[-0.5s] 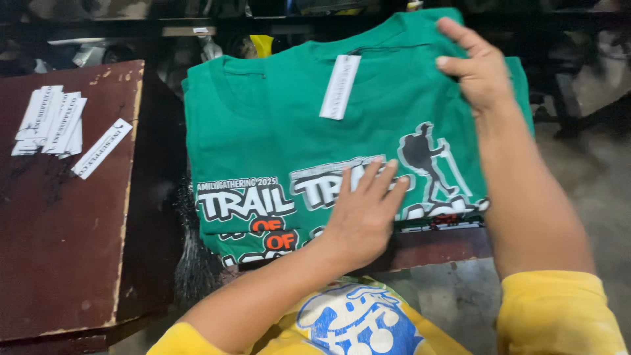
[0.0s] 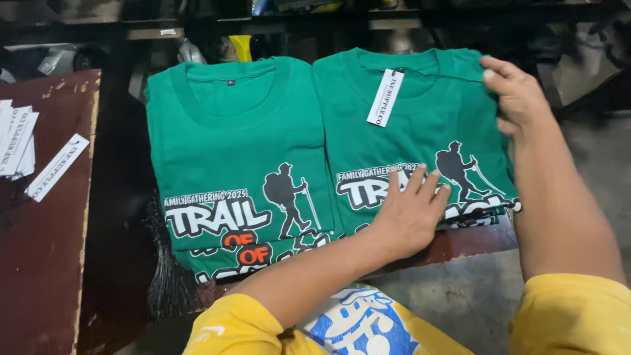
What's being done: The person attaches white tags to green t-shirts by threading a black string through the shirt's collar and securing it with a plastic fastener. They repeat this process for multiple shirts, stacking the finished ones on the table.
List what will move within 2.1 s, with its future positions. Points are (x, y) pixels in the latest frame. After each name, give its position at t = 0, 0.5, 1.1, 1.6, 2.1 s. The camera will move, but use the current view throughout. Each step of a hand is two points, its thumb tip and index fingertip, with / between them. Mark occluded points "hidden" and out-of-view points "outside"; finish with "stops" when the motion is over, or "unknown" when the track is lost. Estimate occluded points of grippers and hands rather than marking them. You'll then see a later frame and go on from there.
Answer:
folded green t-shirt with white tag: (414, 140) (435, 142) (405, 141) stops
left hand: (435, 210)/(445, 186) (460, 234)/(466, 191) (404, 110)/(377, 74) (367, 100)/(338, 69) (167, 149)/(125, 125)
right hand: (484, 73)/(481, 60) (493, 97)/(493, 71) (445, 88)/(458, 65) (411, 73)/(424, 41) (222, 112)/(208, 76)

